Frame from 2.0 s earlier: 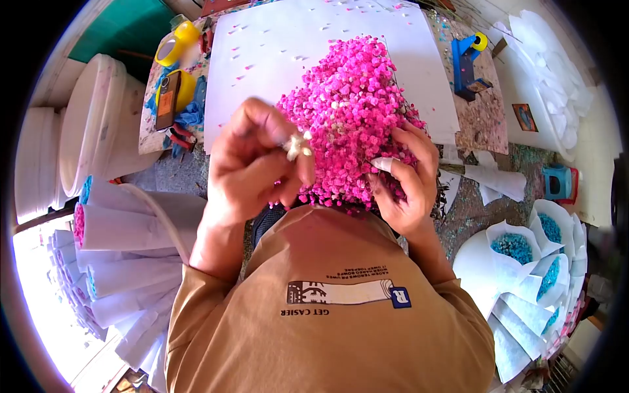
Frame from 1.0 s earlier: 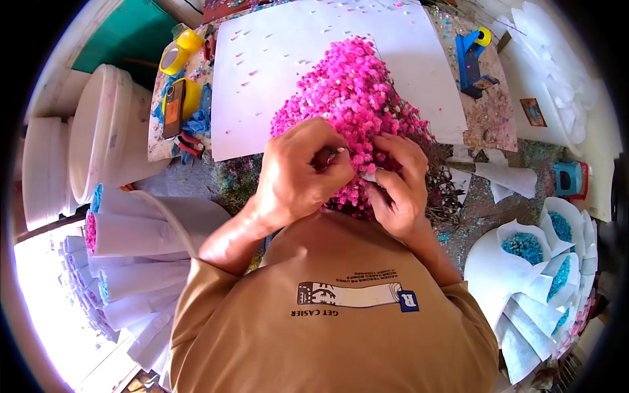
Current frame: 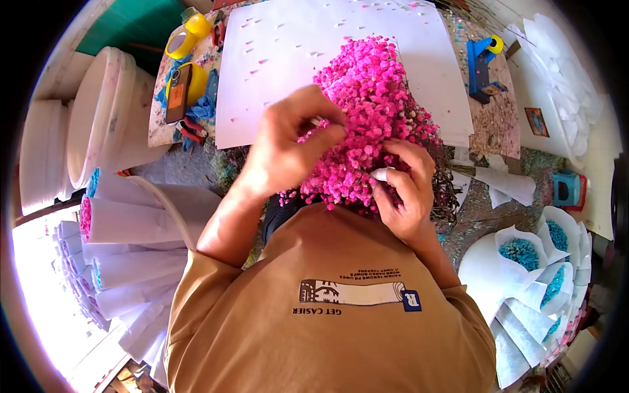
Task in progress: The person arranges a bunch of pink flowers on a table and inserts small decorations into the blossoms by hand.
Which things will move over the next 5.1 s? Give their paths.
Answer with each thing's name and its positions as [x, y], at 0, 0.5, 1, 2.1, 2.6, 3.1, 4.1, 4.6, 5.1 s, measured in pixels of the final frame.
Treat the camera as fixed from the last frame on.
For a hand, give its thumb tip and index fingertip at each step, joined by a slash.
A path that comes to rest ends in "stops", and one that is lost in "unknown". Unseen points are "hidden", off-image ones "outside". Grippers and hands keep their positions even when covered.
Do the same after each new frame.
bunch of pink flowers: [364, 123] [338, 129] [333, 128] [348, 120] [378, 112] [366, 111] [402, 112] [402, 116] [408, 112]
small white flower sprigs: [318, 122] [276, 149] [258, 144] hidden hidden hidden [422, 164] [421, 151] [419, 139]
left hand: [336, 134]/[339, 125] [299, 151]/[306, 142] [279, 155]/[275, 146] [383, 176]/[406, 141] [347, 154]/[380, 127] [407, 182]/[440, 156] [424, 161]/[424, 154] [453, 115]/[453, 107] [408, 157]/[408, 152]
right hand: [378, 183]/[382, 174] [372, 175]/[379, 144] [351, 168]/[349, 149] [398, 144]/[438, 102] [462, 118]/[478, 94] [441, 122]/[456, 101] [506, 124]/[517, 111] [491, 130]/[502, 113] [481, 130]/[496, 117]

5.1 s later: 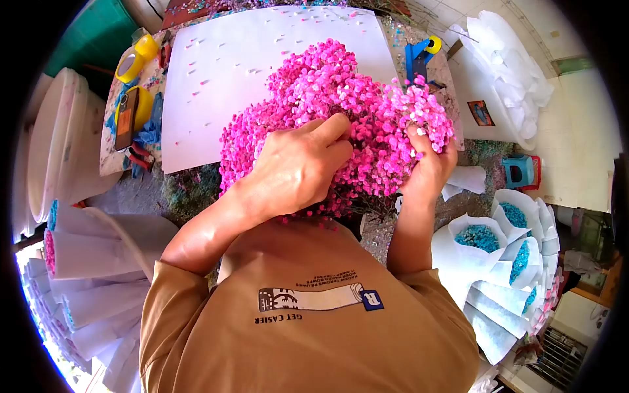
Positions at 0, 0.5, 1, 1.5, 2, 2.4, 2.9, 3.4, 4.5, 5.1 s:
bunch of pink flowers: [339, 120] [337, 131] [333, 122] [331, 134] [319, 121] [326, 134] [319, 125] [313, 123] [318, 135] [312, 139]
small white flower sprigs: [350, 144] [349, 135] [319, 131] [269, 125] [288, 132] [299, 135] hidden hidden [264, 127] [295, 123]
left hand: [340, 163]/[339, 158] [355, 149]/[349, 145] [363, 150]/[353, 142] [261, 84]/[272, 80] [355, 142]/[369, 130] [321, 133]/[321, 122] [331, 147]/[336, 134] [316, 152]/[317, 146] [296, 143]/[286, 134] [320, 125]/[319, 115]
right hand: [413, 128]/[428, 113] [400, 133]/[416, 121] [395, 135]/[412, 123] [387, 132]/[403, 117] [375, 138]/[388, 118] [375, 135]/[389, 114] [369, 136]/[385, 116] [358, 137]/[372, 115] [354, 142]/[370, 115] [351, 145]/[363, 117]

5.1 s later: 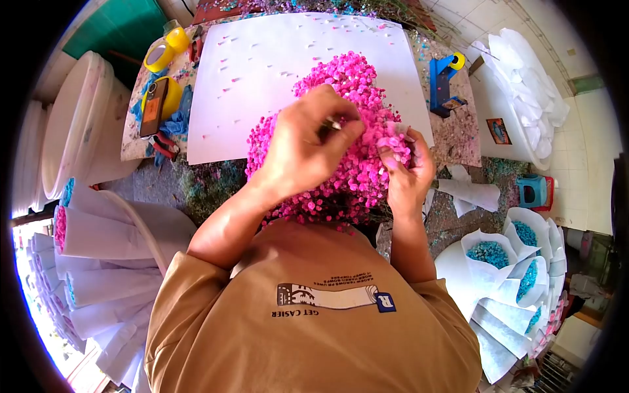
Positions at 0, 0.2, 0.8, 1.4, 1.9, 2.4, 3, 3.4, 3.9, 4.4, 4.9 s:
small white flower sprigs: [333, 125] [293, 126] [315, 151] [309, 152] [330, 149] [333, 174] [319, 174] [316, 134] [314, 141] [287, 107] [319, 115]
left hand: [356, 129]/[356, 120] [313, 138]/[320, 117] [325, 153]/[330, 143] [323, 152]/[327, 144] [346, 156]/[355, 145] [350, 176]/[356, 169] [331, 166]/[340, 157] [334, 141]/[339, 127] [337, 148]/[340, 133] [314, 114]/[319, 113] [333, 120]/[335, 111]
right hand: [380, 151]/[393, 125] [383, 148]/[394, 124] [383, 145]/[394, 124] [383, 146]/[393, 124] [382, 148]/[392, 125] [376, 147]/[386, 126] [359, 159]/[372, 135] [351, 166]/[364, 141] [344, 168]/[356, 143] [344, 174]/[355, 146] [336, 181]/[347, 153]

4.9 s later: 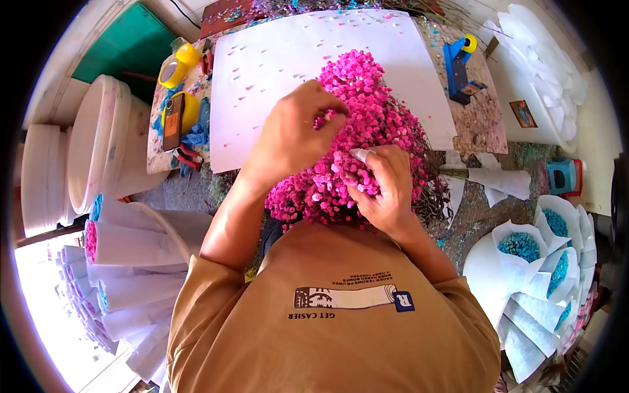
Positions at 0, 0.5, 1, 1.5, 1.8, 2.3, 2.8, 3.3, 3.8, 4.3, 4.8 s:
bunch of pink flowers: [354, 140] [364, 137] [358, 137] [361, 136] [364, 136] [363, 135] [369, 136] [363, 135] [343, 143] [340, 141] [337, 143]
small white flower sprigs: [325, 117] [330, 145] [325, 183] [340, 163] [325, 152] [341, 179] [331, 169] [320, 159] [300, 96] [293, 88] [317, 70]
left hand: [340, 121]/[341, 112] [345, 150]/[349, 131] [331, 175]/[342, 166] [346, 164]/[358, 150] [348, 150]/[351, 140] [349, 169]/[360, 157] [360, 159]/[359, 149] [347, 149]/[353, 140] [327, 98]/[330, 90] [317, 84]/[319, 80] [332, 83]/[331, 78]
right hand: [352, 181]/[358, 152] [347, 186]/[389, 129] [346, 186]/[388, 131] [350, 185]/[389, 134] [345, 189]/[391, 135] [346, 192]/[392, 138] [344, 193]/[395, 142] [340, 205]/[385, 152] [345, 201]/[382, 152] [343, 202]/[372, 153] [344, 202]/[367, 154]

